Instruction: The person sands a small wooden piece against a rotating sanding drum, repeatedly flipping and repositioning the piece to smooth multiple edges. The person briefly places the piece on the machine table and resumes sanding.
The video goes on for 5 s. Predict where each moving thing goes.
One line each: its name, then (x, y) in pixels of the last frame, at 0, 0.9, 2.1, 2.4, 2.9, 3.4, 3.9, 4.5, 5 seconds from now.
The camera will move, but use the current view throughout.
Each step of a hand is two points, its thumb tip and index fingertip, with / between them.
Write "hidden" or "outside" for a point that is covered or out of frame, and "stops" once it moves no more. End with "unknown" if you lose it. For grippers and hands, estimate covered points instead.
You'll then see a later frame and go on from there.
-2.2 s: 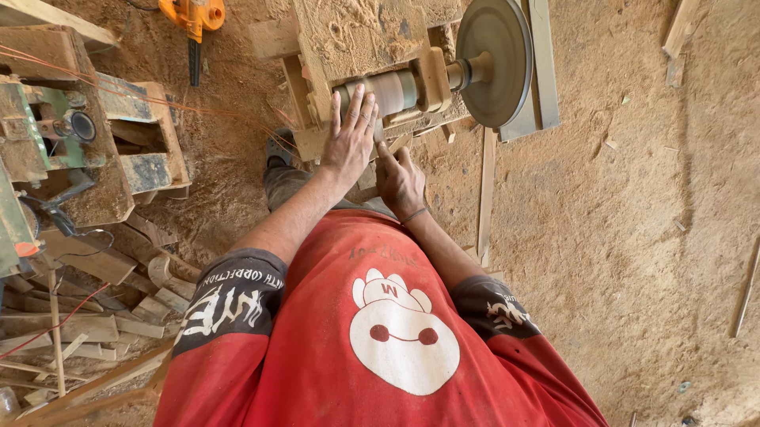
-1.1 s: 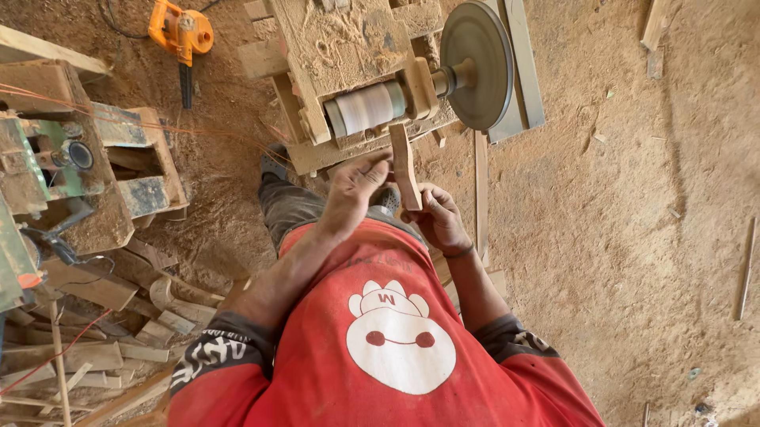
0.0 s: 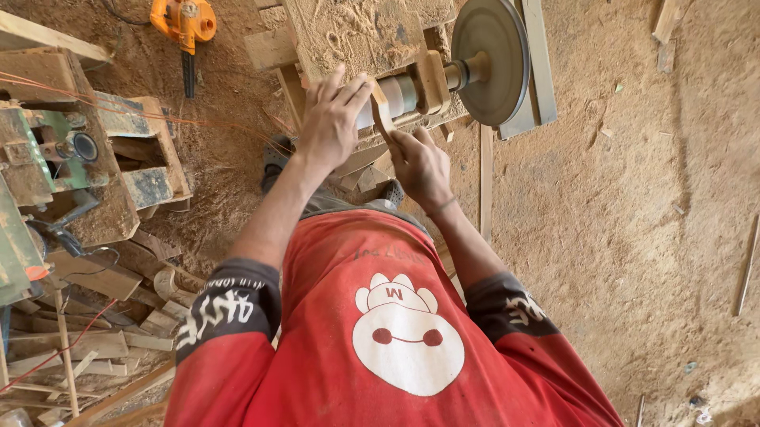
small curved wooden piece: (385, 121) (378, 120) (378, 127) (379, 136) (405, 160) (402, 156) (394, 130) (384, 124) (385, 119)
left hand: (344, 109)/(367, 86) (345, 111)/(370, 89) (345, 131)/(371, 109) (354, 141)/(375, 114) (379, 163)/(393, 151) (390, 154)/(397, 141) (356, 129)/(354, 113) (354, 128)/(378, 106) (357, 120)/(378, 98)
right hand: (389, 143)/(392, 133) (379, 140)/(383, 134) (379, 155)/(381, 141) (377, 161)/(379, 142) (429, 186)/(409, 182) (429, 181)/(405, 180) (405, 164)/(406, 143) (390, 153)/(383, 127) (390, 146)/(386, 124)

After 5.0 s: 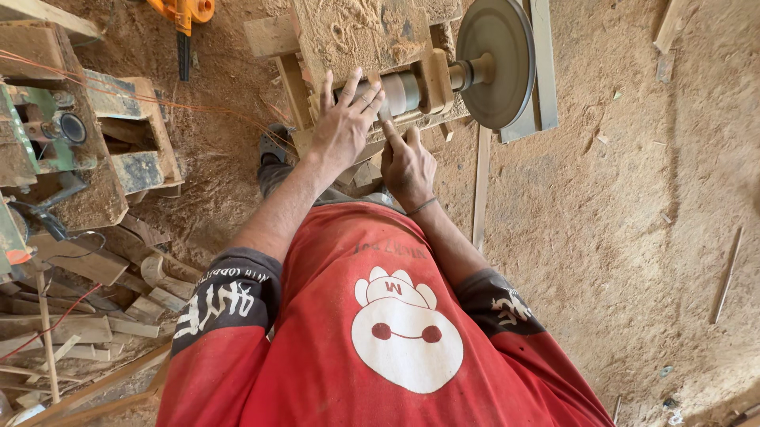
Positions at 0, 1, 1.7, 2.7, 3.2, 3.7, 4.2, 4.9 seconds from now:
small curved wooden piece: (385, 115) (385, 122) (383, 115) (386, 133) (406, 160) (406, 158) (398, 153) (392, 123)
left hand: (357, 114)/(379, 93) (358, 125)/(379, 104) (356, 112)/(378, 95) (370, 143)/(387, 112) (386, 161)/(395, 140) (396, 160)/(405, 142) (386, 139)/(406, 135) (356, 122)/(368, 103)
right hand: (389, 142)/(386, 121) (388, 156)/(386, 130) (390, 143)/(383, 121) (382, 161)/(385, 138) (426, 194)/(409, 180) (429, 187)/(411, 196) (417, 196)/(408, 174) (400, 152)/(395, 133)

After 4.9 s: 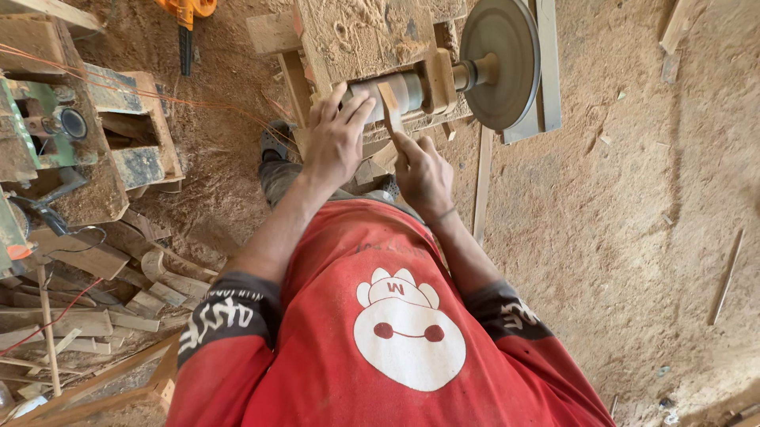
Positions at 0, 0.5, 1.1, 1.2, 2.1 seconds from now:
small curved wooden piece: (394, 122) (386, 114) (385, 118) (386, 117) (395, 141)
left hand: (358, 120)/(371, 102) (357, 109)/(380, 93) (361, 117)/(379, 102) (361, 119)/(380, 102) (369, 152)/(392, 132)
right hand: (401, 151)/(397, 133) (389, 145)/(384, 111) (388, 154)/(384, 126) (388, 155)/(386, 124) (394, 164)/(394, 146)

